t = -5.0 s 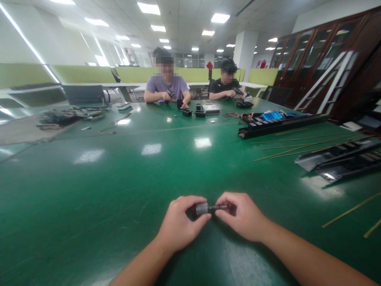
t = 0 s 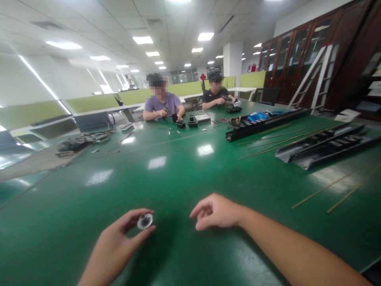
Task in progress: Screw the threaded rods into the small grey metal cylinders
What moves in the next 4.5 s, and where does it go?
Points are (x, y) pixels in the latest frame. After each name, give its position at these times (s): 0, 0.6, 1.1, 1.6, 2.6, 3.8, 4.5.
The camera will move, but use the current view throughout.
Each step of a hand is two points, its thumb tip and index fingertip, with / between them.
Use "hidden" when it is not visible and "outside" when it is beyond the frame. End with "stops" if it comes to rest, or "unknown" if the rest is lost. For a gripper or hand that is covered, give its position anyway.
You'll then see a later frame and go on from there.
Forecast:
grey metal cylinder with threaded rod: (145, 221) (194, 198) (195, 200) stops
left hand: (163, 219)/(160, 209) (195, 202)/(197, 189) (197, 203)/(198, 196) (198, 205)/(199, 198) stops
right hand: (196, 231)/(191, 218) (206, 204)/(199, 193) (206, 204)/(201, 199) (203, 205)/(199, 203) stops

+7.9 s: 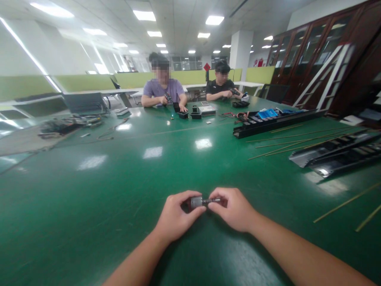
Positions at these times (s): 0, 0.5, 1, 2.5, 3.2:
grey metal cylinder with threaded rod: (199, 202) (198, 202) (198, 200) (196, 198) (189, 194)
left hand: (204, 207)/(203, 198) (203, 207)/(202, 198) (203, 206)/(201, 197) (201, 204)/(199, 195) (197, 196)/(192, 193)
right hand: (211, 206)/(209, 206) (211, 206)/(210, 206) (212, 204)/(211, 204) (213, 201)/(215, 202) (221, 181)/(222, 198)

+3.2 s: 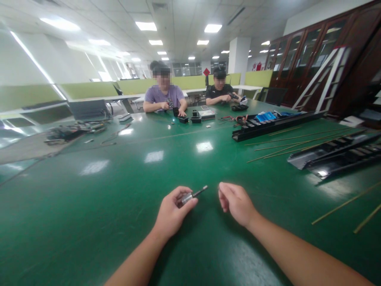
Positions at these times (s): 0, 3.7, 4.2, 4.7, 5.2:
grey metal cylinder with threaded rod: hidden hidden hidden (131, 231) (200, 204)
right hand: (220, 184)/(221, 200) (205, 247)/(198, 237) (205, 249)/(198, 238) (207, 222)/(202, 214) (218, 206)/(208, 194)

